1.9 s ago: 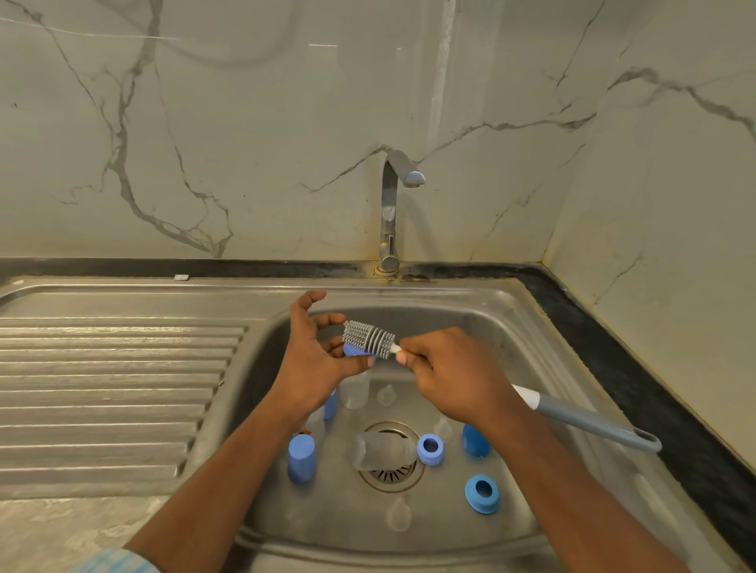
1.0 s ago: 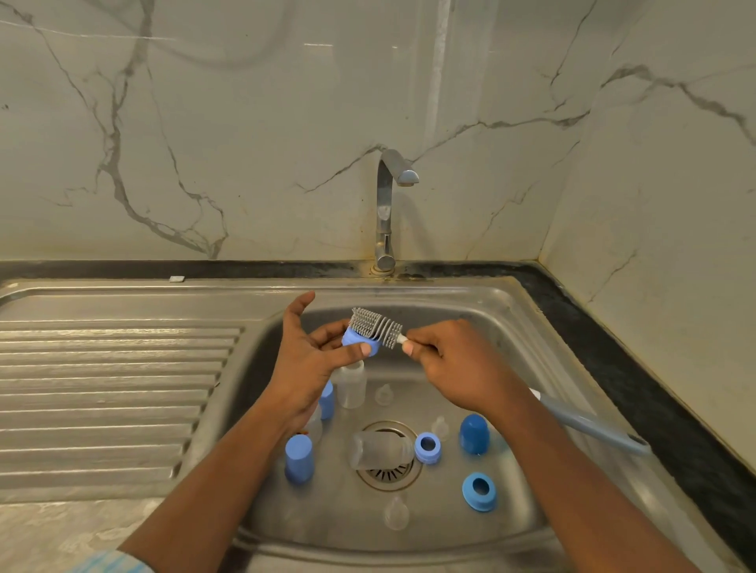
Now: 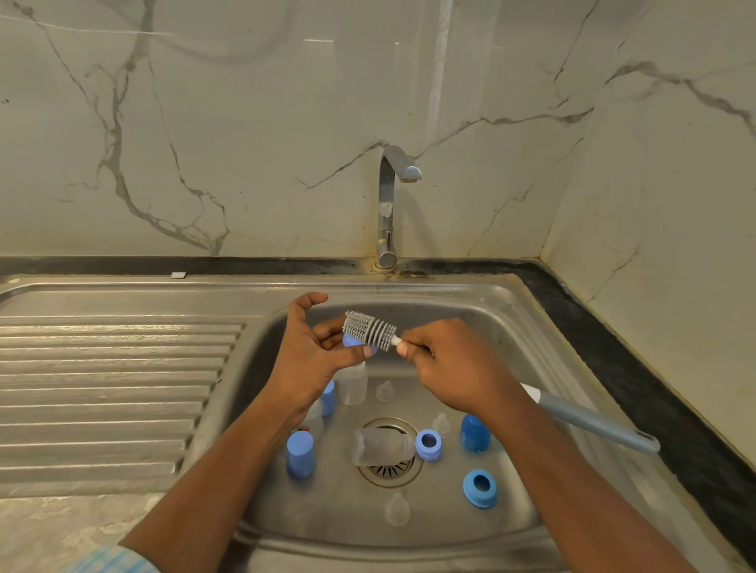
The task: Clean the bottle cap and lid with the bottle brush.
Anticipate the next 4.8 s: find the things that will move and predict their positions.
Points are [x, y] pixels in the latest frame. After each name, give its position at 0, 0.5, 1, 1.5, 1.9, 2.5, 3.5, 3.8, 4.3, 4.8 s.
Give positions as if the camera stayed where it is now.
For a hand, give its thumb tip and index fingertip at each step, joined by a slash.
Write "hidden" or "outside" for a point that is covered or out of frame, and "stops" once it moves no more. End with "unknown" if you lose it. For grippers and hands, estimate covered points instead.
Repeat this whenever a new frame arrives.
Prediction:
grey and white bottle brush: [533, 395] [548, 394] [578, 412] [562, 414] [561, 410] [571, 410] [539, 380] [534, 364] [544, 386] [542, 383]
periwinkle bottle screw ring: [356, 343] [376, 340] [398, 374] [438, 397] [446, 399] [435, 398] stops
sky-blue bottle screw ring: [480, 488] [480, 488] [480, 488] [480, 488] [480, 488] [485, 493] [378, 342] [379, 337] stops
left hand: [368, 358]/[335, 304] [378, 355]/[348, 310] [409, 384]/[401, 352] [438, 398]/[435, 381] [444, 393]/[446, 397] [471, 487]/[470, 463] [372, 325]/[379, 329] [374, 327]/[382, 325] [373, 345]/[378, 315] [371, 344]/[373, 315]
right hand: [402, 342]/[412, 370] [432, 336]/[438, 357] [460, 337]/[478, 360] [449, 337]/[454, 347] [453, 335]/[458, 347] [462, 336]/[483, 354] [424, 345]/[424, 344] [422, 342]/[424, 339] [418, 347]/[424, 354] [420, 342]/[428, 352]

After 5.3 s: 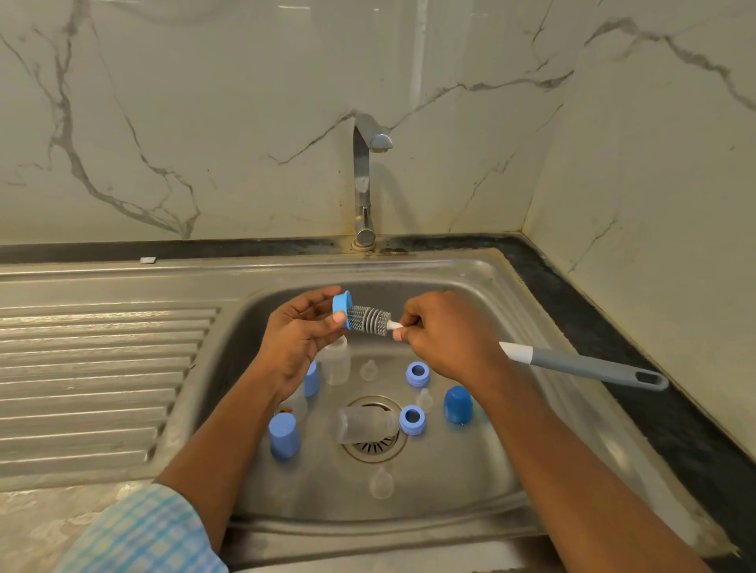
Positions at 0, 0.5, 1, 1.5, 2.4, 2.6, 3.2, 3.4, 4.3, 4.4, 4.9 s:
grey and white bottle brush: [516, 352] [526, 359] [512, 330] [512, 332] [512, 358] [507, 357] [510, 357] [524, 361] [525, 372] [526, 372] [520, 359]
sky-blue bottle screw ring: [343, 308] [345, 309] [350, 325] [358, 328] [348, 311] [352, 313] [354, 311] [367, 314] [360, 307] [361, 307] [355, 312]
left hand: [340, 321]/[341, 295] [343, 323]/[347, 297] [351, 309]/[359, 318] [359, 318]/[363, 318] [349, 320]/[346, 296] [356, 328]/[353, 298] [356, 331]/[336, 292] [364, 333]/[340, 292] [356, 320]/[334, 286] [358, 320]/[338, 290] [363, 331]/[341, 291]
right hand: [393, 329]/[401, 335] [394, 333]/[401, 340] [393, 328]/[397, 326] [393, 328]/[394, 328] [390, 319]/[398, 339] [391, 308]/[408, 333] [399, 306]/[414, 330] [406, 308]/[427, 333] [404, 307]/[425, 332] [404, 305]/[425, 330] [397, 306]/[419, 331]

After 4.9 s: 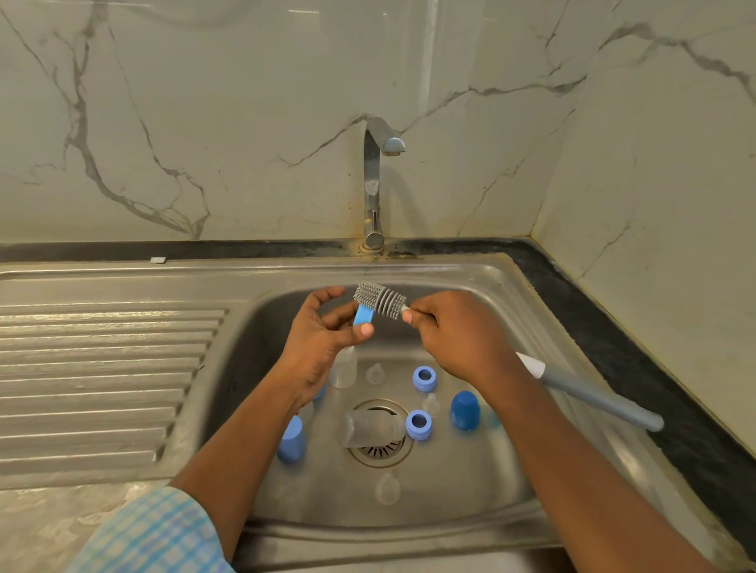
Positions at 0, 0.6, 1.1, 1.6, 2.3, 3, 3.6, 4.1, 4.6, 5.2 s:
sky-blue bottle screw ring: [364, 315] [363, 317] [376, 322] [362, 326] [363, 320] [372, 320] [369, 324] [355, 314] [353, 325] [380, 321]
left hand: [373, 335]/[350, 294] [368, 343]/[346, 291] [382, 344]/[369, 307] [366, 323]/[362, 307] [366, 344]/[340, 290] [368, 320]/[359, 294] [362, 324]/[363, 304] [365, 328]/[326, 290] [377, 337]/[333, 284] [392, 336]/[347, 281]
right hand: [407, 310]/[430, 336] [406, 311]/[429, 338] [412, 311]/[432, 338] [398, 317]/[416, 343] [407, 311]/[430, 338] [410, 309]/[435, 336] [394, 314]/[399, 337] [406, 313]/[424, 339] [400, 324]/[414, 350] [425, 324]/[435, 343]

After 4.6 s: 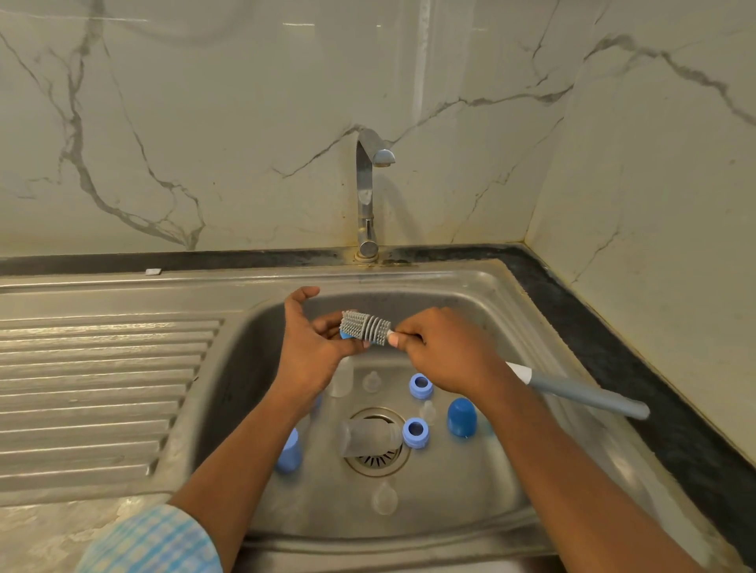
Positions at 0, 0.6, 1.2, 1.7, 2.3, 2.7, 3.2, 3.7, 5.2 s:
grey and white bottle brush: [520, 373] [534, 377] [523, 380] [517, 380] [517, 379] [527, 379] [526, 380] [527, 381] [542, 390]
sky-blue bottle screw ring: [347, 333] [374, 329] [367, 324] [351, 325] [372, 334] [374, 334] [348, 333] [363, 323] [447, 477]
left hand: [372, 345]/[327, 293] [386, 344]/[340, 290] [380, 336]/[335, 293] [366, 334]/[321, 294] [388, 346]/[345, 299] [387, 347]/[342, 300] [372, 338]/[324, 298] [373, 333]/[332, 301] [394, 426]/[386, 412]
right hand: [394, 332]/[408, 358] [419, 332]/[429, 350] [412, 321]/[424, 342] [400, 327]/[418, 351] [401, 323]/[418, 347] [404, 326]/[425, 351] [394, 334]/[422, 356] [414, 322]/[432, 345] [441, 334]/[441, 346]

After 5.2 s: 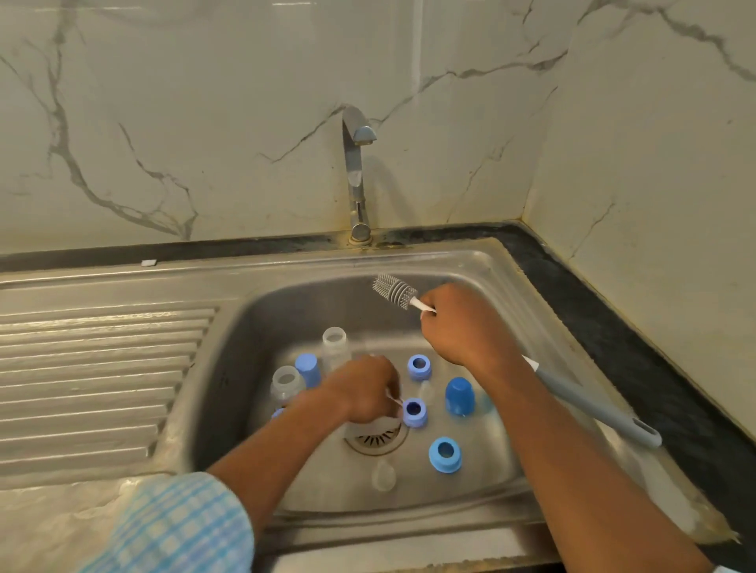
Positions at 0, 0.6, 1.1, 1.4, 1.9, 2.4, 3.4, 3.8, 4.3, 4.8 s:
grey and white bottle brush: [533, 366] [516, 361] [514, 362] [511, 355] [482, 344] [466, 370] [467, 344] [484, 371] [466, 351] [517, 392]
periwinkle cylindrical bottle lid: [278, 413] [278, 413] [292, 372] [264, 322] [282, 327] [249, 319] [262, 310] [261, 306] [257, 316] [257, 303]
left hand: [389, 406]/[382, 393] [314, 409]/[284, 389] [309, 351]/[307, 357] [288, 317]/[298, 320] [320, 303]/[326, 309] [310, 301]/[305, 296] [299, 299]/[293, 296] [314, 304]/[312, 287] [313, 300]/[299, 299] [312, 298]/[310, 285]
right hand: [432, 314]/[431, 326] [399, 332]/[405, 335] [394, 330]/[398, 336] [386, 322]/[387, 327] [379, 329]/[372, 327] [350, 328]/[360, 336] [352, 319]/[361, 324] [360, 309]/[377, 333] [362, 327]/[356, 327] [365, 315]/[380, 340]

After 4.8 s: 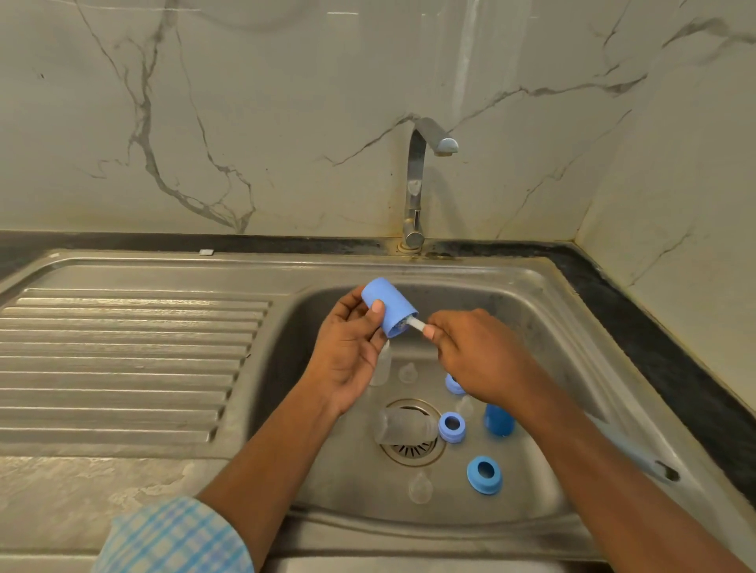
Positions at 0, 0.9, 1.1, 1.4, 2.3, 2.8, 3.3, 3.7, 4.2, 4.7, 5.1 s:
grey and white bottle brush: [588, 421] [566, 402] [544, 357] [548, 366] [546, 362] [565, 372] [563, 382] [565, 390] [573, 403] [560, 394] [544, 388]
periwinkle cylindrical bottle lid: [389, 307] [378, 303] [393, 312] [392, 311] [390, 316] [354, 306] [368, 313] [379, 311] [391, 304] [388, 302] [374, 292]
left hand: [376, 303]/[371, 289] [362, 305]/[361, 286] [378, 295]/[377, 296] [384, 308]/[374, 302] [380, 303]/[367, 304] [331, 294]/[337, 294] [377, 305]/[384, 297] [381, 313]/[382, 294] [393, 309]/[382, 285] [381, 300]/[382, 293] [360, 292]/[372, 293]
right hand: [426, 325]/[442, 351] [422, 330]/[430, 345] [432, 319]/[439, 336] [428, 325]/[426, 324] [432, 327]/[427, 326] [433, 313]/[446, 333] [439, 320]/[429, 325] [437, 316]/[423, 315] [442, 307]/[443, 326] [438, 304]/[443, 326] [423, 314]/[424, 332]

